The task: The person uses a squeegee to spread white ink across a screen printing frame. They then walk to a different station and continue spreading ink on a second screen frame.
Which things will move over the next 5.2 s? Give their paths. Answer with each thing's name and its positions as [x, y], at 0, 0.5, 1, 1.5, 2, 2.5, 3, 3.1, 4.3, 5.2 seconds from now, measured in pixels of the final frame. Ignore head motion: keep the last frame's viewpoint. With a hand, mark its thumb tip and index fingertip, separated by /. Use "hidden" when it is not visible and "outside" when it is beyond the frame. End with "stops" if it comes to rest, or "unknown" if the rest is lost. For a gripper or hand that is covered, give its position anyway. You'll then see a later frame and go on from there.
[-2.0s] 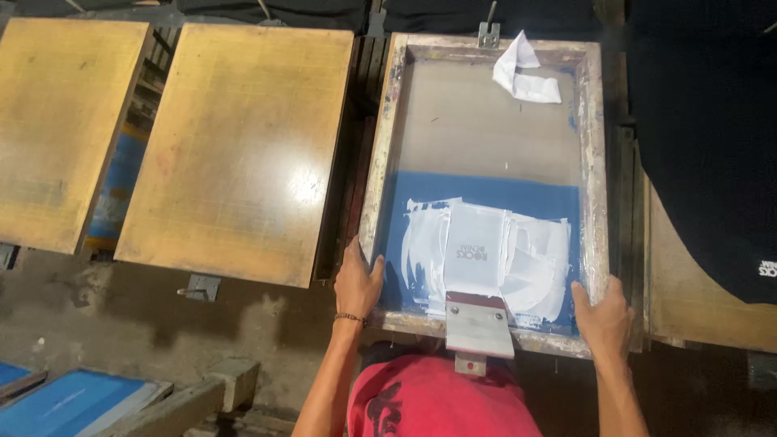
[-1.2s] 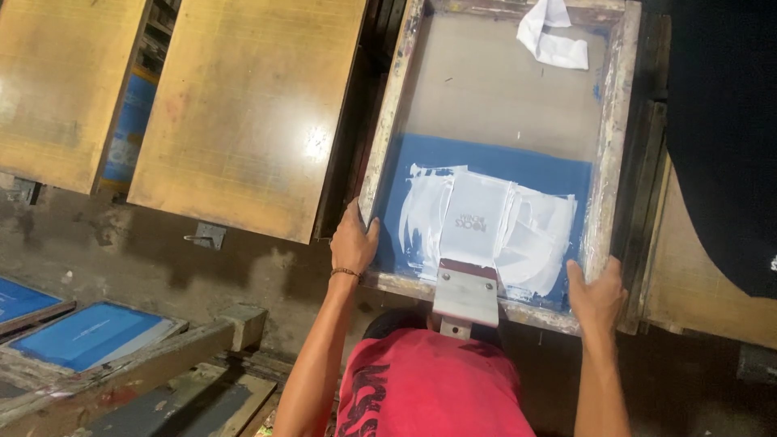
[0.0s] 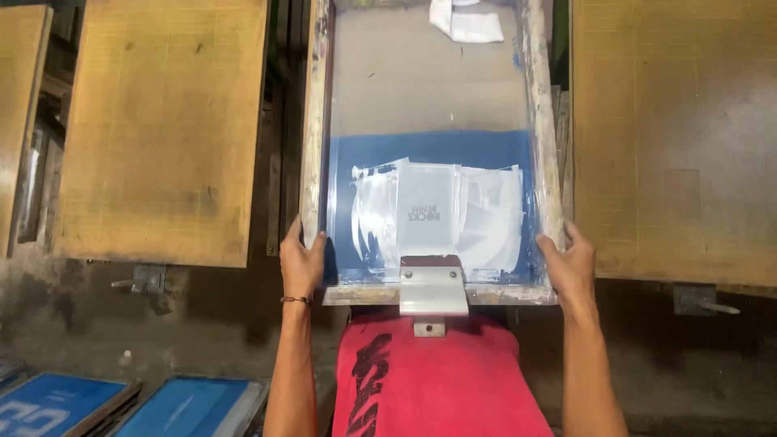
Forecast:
wooden screen printing frame with white ink: [430, 136] [425, 149] stops
metal squeegee with red blade: [432, 285] [430, 286] [427, 260] [429, 277] [424, 268] [426, 278] [425, 253] [429, 246] [486, 178] [479, 218]
right hand: [540, 238]/[564, 219] [453, 324]/[453, 277] [453, 268]/[450, 255] [456, 302]/[448, 286] [454, 288]/[443, 271] [456, 287]/[449, 281] [448, 251]/[445, 248] [451, 248]/[443, 239] [508, 190]/[506, 176] [504, 218]/[506, 217]

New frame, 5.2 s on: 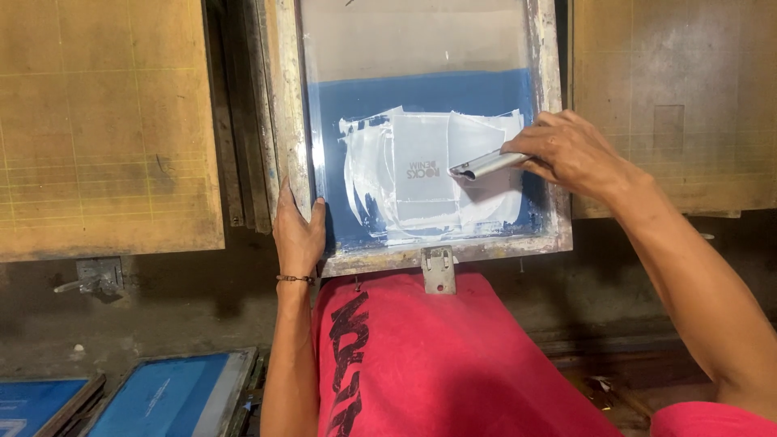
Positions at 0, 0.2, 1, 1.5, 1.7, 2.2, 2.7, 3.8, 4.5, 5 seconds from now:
metal squeegee with red blade: [488, 168] [487, 189] [484, 208] [469, 195] [456, 182] [434, 210] [441, 230] [417, 203] [453, 239] [456, 244]
right hand: [513, 167]/[514, 165] [512, 191]/[512, 187] [509, 207]/[505, 202] [488, 193]/[492, 197] [482, 178]/[469, 175] [456, 211]/[455, 207] [468, 237]/[463, 231] [447, 205]/[441, 199] [480, 264]/[473, 247] [472, 275]/[476, 250]

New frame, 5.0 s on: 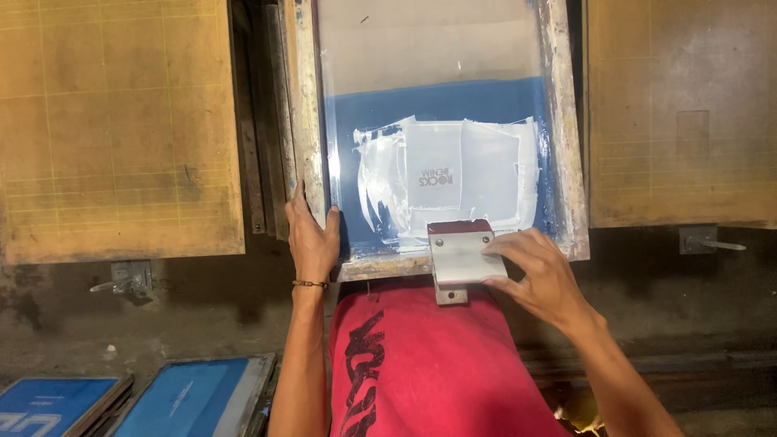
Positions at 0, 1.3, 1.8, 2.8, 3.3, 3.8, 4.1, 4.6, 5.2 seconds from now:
left hand: [335, 211]/[300, 181] [438, 283]/[448, 292] [435, 281]/[433, 307] [403, 271]/[403, 282] [393, 264]/[392, 271] [384, 275]/[383, 279] [378, 293]/[377, 297] [366, 308]/[368, 309] [384, 335]/[392, 336]
right hand: [481, 282]/[486, 257] [455, 313]/[463, 282] [454, 294]/[459, 286] [455, 304]/[464, 302] [454, 305]/[465, 304] [453, 306]/[468, 304] [453, 311]/[470, 305] [455, 309]/[473, 305] [458, 311]/[476, 305]

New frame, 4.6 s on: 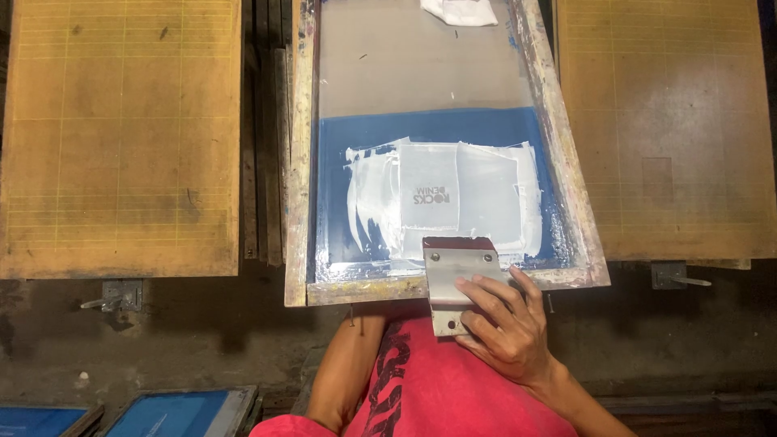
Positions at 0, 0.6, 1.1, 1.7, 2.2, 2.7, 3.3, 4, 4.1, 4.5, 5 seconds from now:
metal squeegee with red blade: [463, 269] [465, 269] [469, 266] [466, 262] [457, 274] [454, 269] [457, 272] [461, 244] [459, 245] [455, 254] [456, 265]
left hand: [361, 340]/[363, 341] [377, 363]/[385, 365] [382, 342]/[389, 344] [383, 306]/[384, 305] [374, 306]/[380, 309] [400, 334]/[400, 339] [410, 329]/[404, 324] [401, 325]/[401, 326] [406, 325]/[409, 324] [404, 318]/[415, 298] [411, 299]/[424, 290]
right hand: [448, 324]/[469, 321] [452, 326]/[472, 320] [456, 323]/[476, 316] [454, 318]/[470, 311] [445, 333]/[462, 323] [442, 315]/[457, 311] [472, 326]/[467, 275] [487, 249]/[478, 235] [485, 256]/[477, 239] [481, 278]/[476, 259] [483, 296]/[477, 275]

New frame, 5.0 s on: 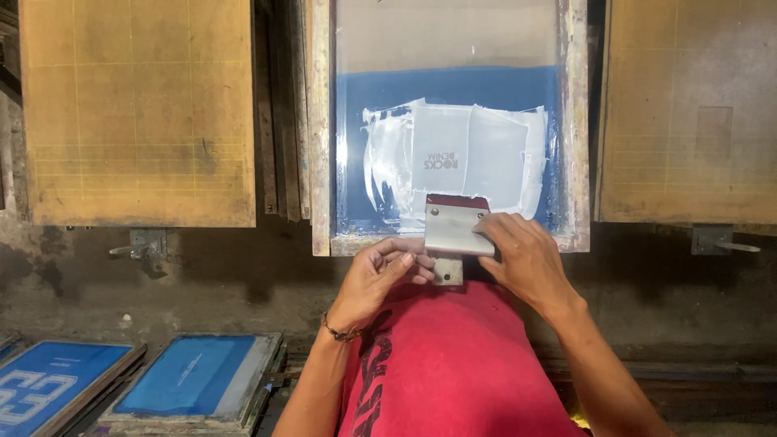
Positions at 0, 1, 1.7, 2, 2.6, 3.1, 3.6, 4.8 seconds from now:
metal squeegee with red blade: [459, 225] [458, 227] [467, 207] [454, 212] [461, 208] [462, 221] [470, 211] [437, 139]
left hand: [413, 255]/[426, 247] [438, 256]/[444, 252] [414, 296]/[404, 299] [394, 289]/[391, 293] [404, 292]/[396, 290] [416, 282]/[412, 282] [416, 278]/[412, 282] [418, 268]/[418, 279]
right hand: [481, 254]/[478, 235] [479, 261]/[476, 237] [491, 218]/[484, 206] [474, 226]/[469, 212] [486, 220]/[482, 206] [489, 236]/[483, 225] [494, 209]/[489, 201] [467, 131]/[468, 144]

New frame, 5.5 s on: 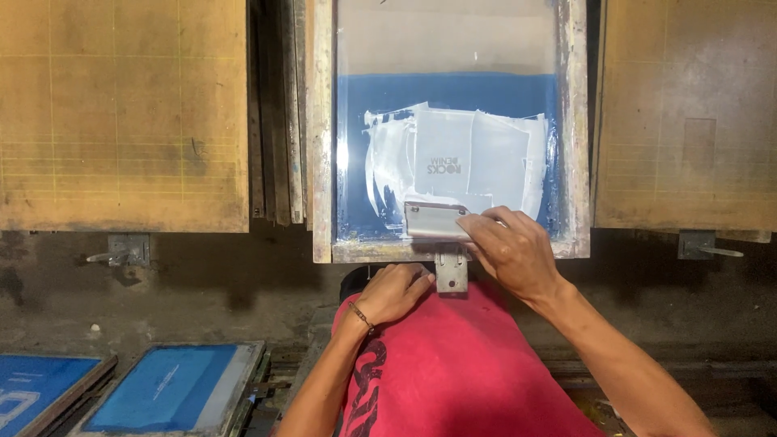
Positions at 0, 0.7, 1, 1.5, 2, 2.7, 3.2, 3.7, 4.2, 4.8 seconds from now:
metal squeegee with red blade: [438, 220] [468, 218] [488, 217] [518, 212] [538, 196] [487, 209] [441, 205] [412, 204] [421, 202] [430, 178]
right hand: [463, 239]/[467, 231] [487, 242]/[491, 238] [504, 242]/[511, 240] [532, 234]/[539, 228] [545, 219]/[557, 210] [489, 233]/[502, 230] [437, 231]/[457, 232] [409, 225]/[430, 228] [429, 219]/[441, 221] [456, 188]/[454, 192]

